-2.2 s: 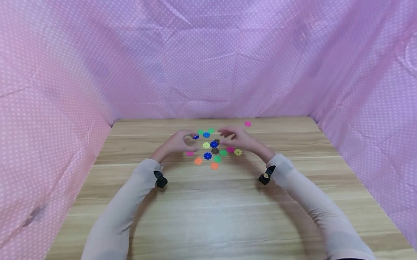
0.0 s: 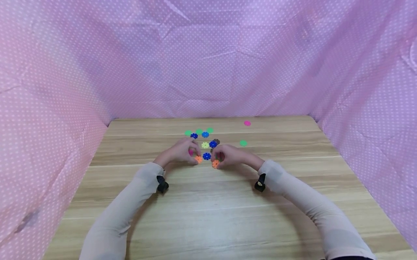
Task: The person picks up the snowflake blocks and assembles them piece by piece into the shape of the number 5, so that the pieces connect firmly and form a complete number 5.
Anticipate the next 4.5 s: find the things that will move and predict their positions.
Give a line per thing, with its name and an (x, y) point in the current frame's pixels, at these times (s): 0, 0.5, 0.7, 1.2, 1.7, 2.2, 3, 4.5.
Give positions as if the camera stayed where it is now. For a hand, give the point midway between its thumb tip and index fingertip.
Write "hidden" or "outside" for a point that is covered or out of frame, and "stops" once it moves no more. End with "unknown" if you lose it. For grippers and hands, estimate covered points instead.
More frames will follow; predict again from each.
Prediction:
orange snowflake block: (199, 160) (199, 158) (198, 151) (203, 141) (207, 130) (207, 126) stops
orange snowflake block: (215, 164) (215, 161) (217, 156) (218, 142) (219, 130) (216, 126) stops
left hand: (197, 162) (196, 157) (197, 152) (200, 141) (204, 129) (204, 124) stops
right hand: (213, 166) (213, 162) (214, 156) (218, 143) (218, 130) (215, 125) stops

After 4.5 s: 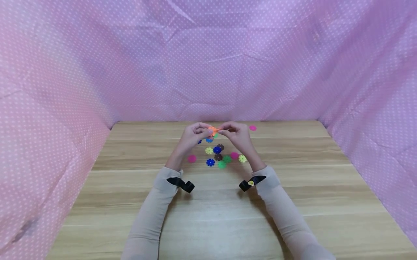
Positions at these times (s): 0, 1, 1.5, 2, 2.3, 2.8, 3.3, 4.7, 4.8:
yellow snowflake block: (242, 159) (242, 159) (243, 159) (243, 159) (243, 158) (242, 157) (237, 146) (226, 130) (226, 130)
right hand: (217, 130) (237, 155) (241, 161) (241, 161) (242, 161) (240, 157) (235, 144) (226, 128) (226, 128)

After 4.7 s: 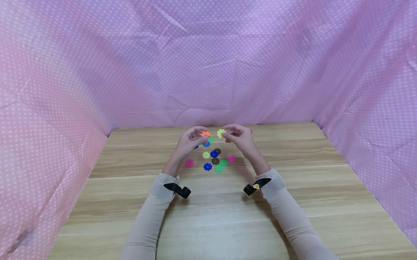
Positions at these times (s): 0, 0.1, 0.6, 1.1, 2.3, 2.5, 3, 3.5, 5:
orange snowflake block: (205, 134) (205, 134) (206, 135) (205, 135) (203, 136) (203, 136) (204, 136) (203, 136) (196, 136)
yellow snowflake block: (221, 134) (221, 134) (221, 136) (219, 136) (217, 137) (217, 137) (217, 137) (217, 137) (210, 137)
right hand: (221, 132) (221, 132) (221, 135) (219, 134) (217, 136) (217, 136) (218, 135) (217, 136) (227, 149)

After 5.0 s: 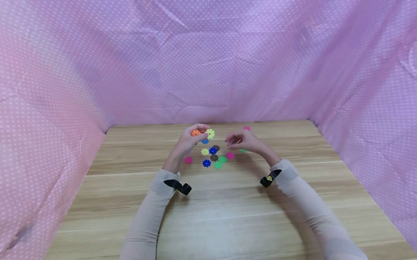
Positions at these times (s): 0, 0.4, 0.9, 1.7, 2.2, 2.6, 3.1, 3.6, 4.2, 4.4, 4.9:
pink snowflake block: (230, 156) (230, 156) (229, 155) (229, 154) (229, 155) (229, 156) (230, 156) (230, 157) (228, 153) (227, 146) (222, 134)
right hand: (226, 146) (229, 152) (227, 156) (227, 157) (227, 157) (228, 159) (229, 159) (229, 160) (226, 154) (224, 146) (222, 135)

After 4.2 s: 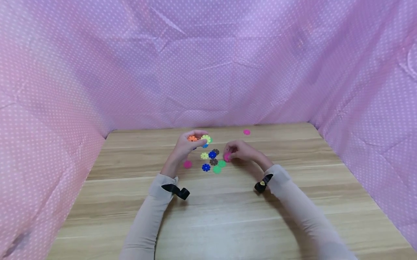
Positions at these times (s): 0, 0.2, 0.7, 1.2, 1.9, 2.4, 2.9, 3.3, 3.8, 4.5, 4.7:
pink snowflake block: (227, 157) (226, 150) (220, 138) (216, 137) stops
right hand: (225, 158) (224, 149) (220, 139) (216, 138) (213, 139) (213, 137) (213, 138) (212, 138) (211, 138) (221, 137) (228, 140)

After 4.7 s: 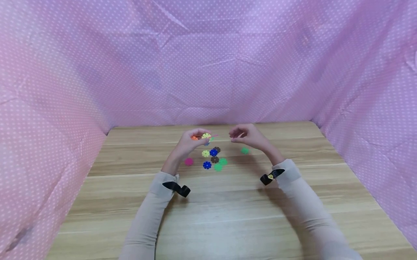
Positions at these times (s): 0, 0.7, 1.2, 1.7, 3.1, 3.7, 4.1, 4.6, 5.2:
green snowflake block: (245, 151) (245, 151) (244, 151) (245, 151) (223, 133) (219, 133) (218, 132) stops
right hand: (229, 138) (241, 149) (244, 151) (245, 153) (221, 132) (219, 132) (218, 131) (217, 131) (220, 128)

